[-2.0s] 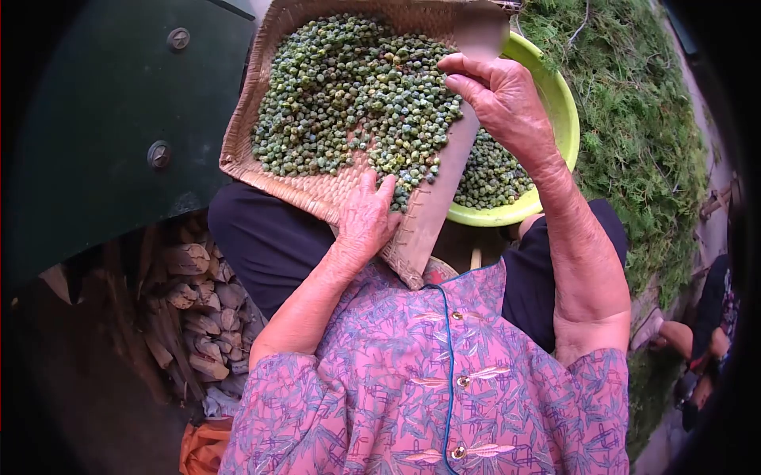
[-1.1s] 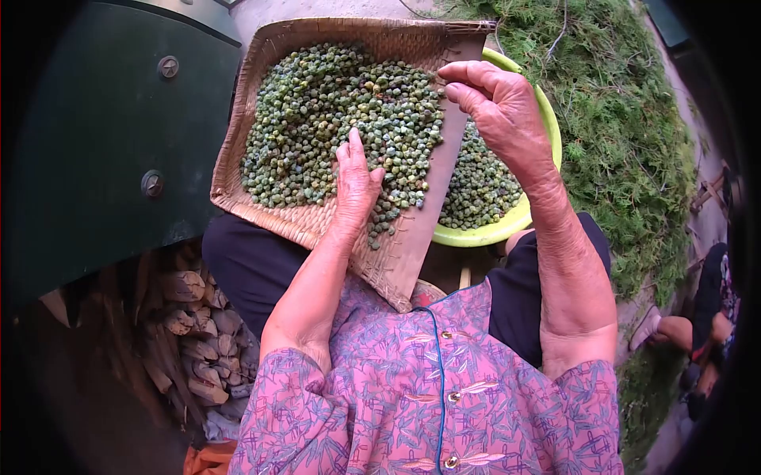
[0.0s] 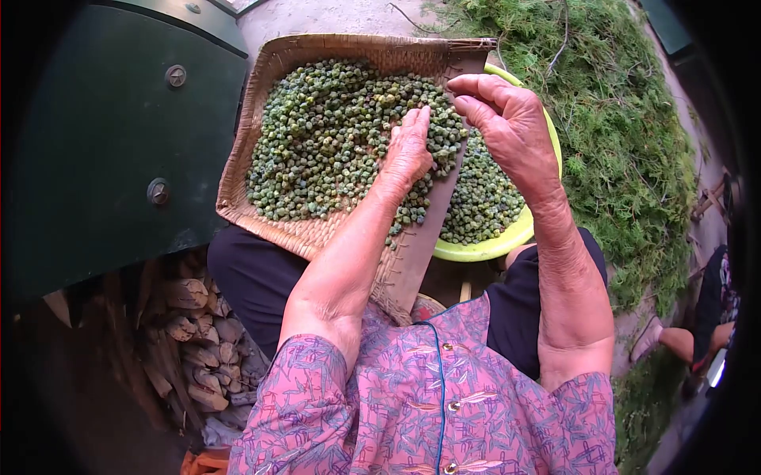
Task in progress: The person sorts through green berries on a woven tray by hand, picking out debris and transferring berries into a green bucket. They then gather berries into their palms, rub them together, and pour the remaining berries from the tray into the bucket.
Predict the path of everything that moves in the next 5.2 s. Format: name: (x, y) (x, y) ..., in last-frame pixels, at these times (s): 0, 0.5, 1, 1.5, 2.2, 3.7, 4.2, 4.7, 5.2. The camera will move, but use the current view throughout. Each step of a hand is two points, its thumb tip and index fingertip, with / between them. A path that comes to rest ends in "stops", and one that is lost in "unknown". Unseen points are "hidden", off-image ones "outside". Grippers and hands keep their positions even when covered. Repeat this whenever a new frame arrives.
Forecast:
left hand: (426, 153)/(427, 109) (404, 228)/(424, 196) (371, 257)/(351, 211) (382, 256)/(358, 213) (414, 211)/(382, 151) (378, 233)/(369, 207) (399, 238)/(391, 214) (441, 207)/(433, 166) (388, 171)/(388, 142)
right hand: (460, 101)/(453, 87) (467, 105)/(462, 88) (469, 102)/(461, 86) (467, 103)/(458, 88) (467, 105)/(462, 89) (475, 109)/(464, 97) (466, 112)/(460, 94) (467, 107)/(462, 90) (472, 105)/(468, 87)

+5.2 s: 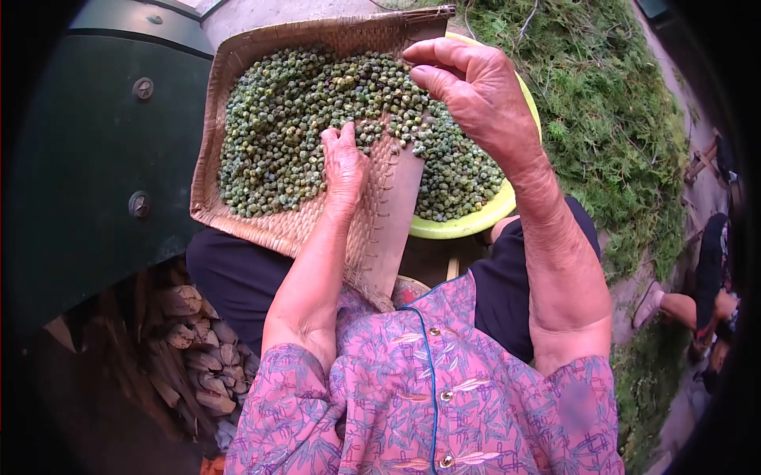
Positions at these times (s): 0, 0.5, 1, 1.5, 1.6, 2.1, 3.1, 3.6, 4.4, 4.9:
left hand: (354, 153)/(351, 124) (366, 105)/(373, 75) (376, 95)/(384, 61) (429, 166)/(452, 134) (418, 168)/(444, 137) (371, 133)/(379, 101) (383, 83)/(382, 77) (388, 90)/(385, 88) (424, 242)/(429, 235) (437, 168)/(397, 127)
right hand: (417, 70)/(412, 53) (440, 52)/(432, 38) (460, 37)/(451, 23) (462, 46)/(454, 31) (463, 46)/(454, 32) (461, 46)/(451, 31) (457, 44)/(448, 31) (459, 42)/(448, 28) (464, 49)/(454, 37) unknown

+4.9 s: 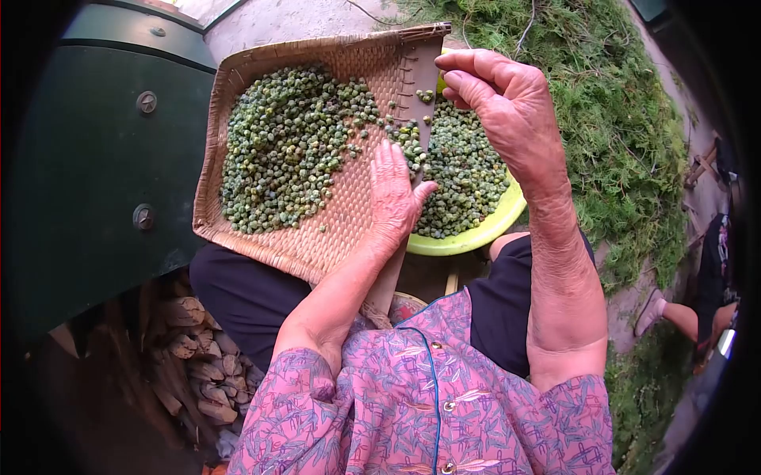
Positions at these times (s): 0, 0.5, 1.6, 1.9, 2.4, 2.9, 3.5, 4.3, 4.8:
left hand: (433, 186)/(394, 146) (383, 106)/(343, 80) (408, 132)/(377, 91) (416, 127)/(388, 92) (419, 124)/(383, 90) (443, 118)/(409, 84) (410, 135)/(376, 102) (456, 202)/(438, 149) (439, 196)/(415, 146)

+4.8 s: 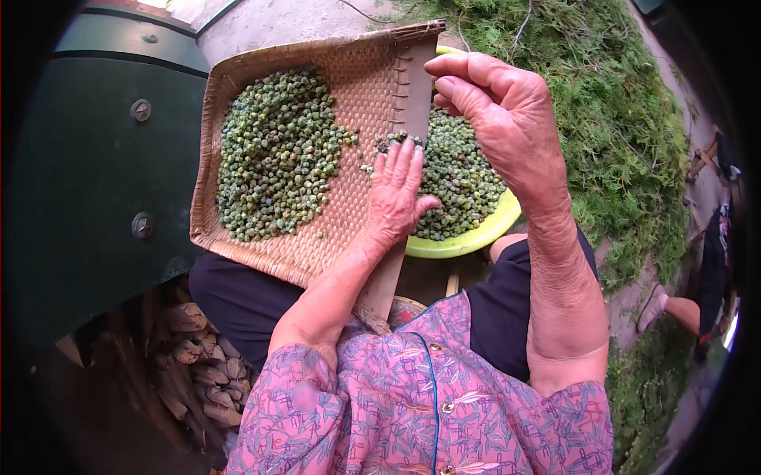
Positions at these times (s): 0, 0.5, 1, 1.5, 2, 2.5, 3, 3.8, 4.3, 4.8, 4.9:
woven tray: (320, 163) (320, 163) (320, 163) (320, 163) (320, 163) (320, 163) (308, 149) (311, 169) (310, 173) stops
left hand: (437, 200)/(411, 149) (453, 207)/(437, 154) (460, 219)/(444, 164) (437, 212)/(408, 162) (442, 199)/(409, 158) (453, 246)/(450, 215) (273, 294)/(261, 278) (268, 249)/(253, 242) (289, 252)/(291, 249) (313, 247)/(322, 240) (312, 247)/(322, 240)
right hand: (442, 82)/(432, 71) (440, 83)/(431, 68) (437, 85)/(429, 74) (440, 88)/(430, 77) (440, 101)/(433, 88) (395, 156)/(391, 149) (370, 202)/(360, 193) (400, 241)/(416, 225) (421, 236)/(424, 209) (452, 212)/(460, 188) (450, 213)/(460, 190)

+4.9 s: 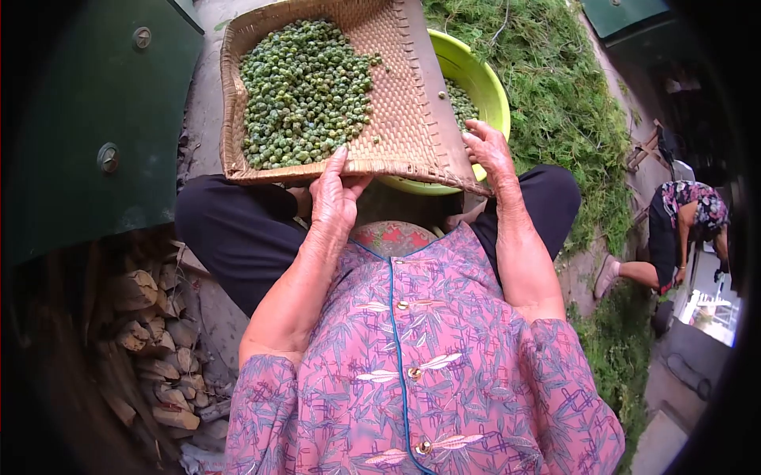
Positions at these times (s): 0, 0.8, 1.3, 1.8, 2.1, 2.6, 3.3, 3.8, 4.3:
single green berry: (441, 95) (441, 95) (441, 95) (441, 95) (441, 95) (441, 95) (441, 95) (441, 91) (404, 98)
left hand: (342, 151)/(344, 152) (346, 151)/(346, 150) (347, 151)/(347, 152) (346, 151)/(346, 151) (346, 151)/(348, 153) (343, 151)/(350, 156) (302, 89)/(311, 93) (287, 81)/(292, 82) (335, 107)/(342, 106)
right hand: (461, 137)/(464, 125) (443, 147)/(449, 139) (444, 148)/(448, 139) (443, 148)/(448, 140) (442, 153)/(446, 143) (443, 152)/(447, 140) (447, 152)/(451, 140) (449, 101)/(447, 91) (411, 103)/(407, 96)

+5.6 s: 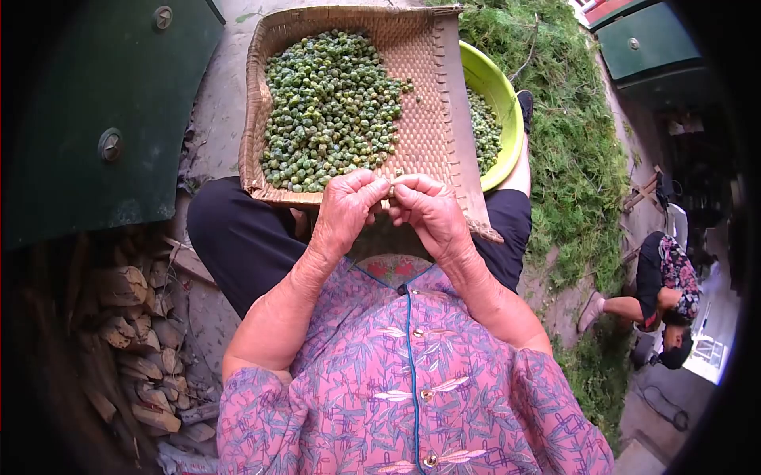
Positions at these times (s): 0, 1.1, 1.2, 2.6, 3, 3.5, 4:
left hand: (385, 183)/(383, 197) (306, 134)/(309, 132) (306, 134)/(310, 132) (380, 184)/(380, 165) (348, 147)/(351, 132) (317, 129)/(318, 122) (322, 128)/(322, 122)
right hand: (399, 188)/(392, 187) (355, 113)/(360, 109) (353, 113)/(359, 108) (394, 226)/(392, 222) (395, 233)/(388, 226) (369, 170)/(364, 163) (380, 150)/(376, 147)

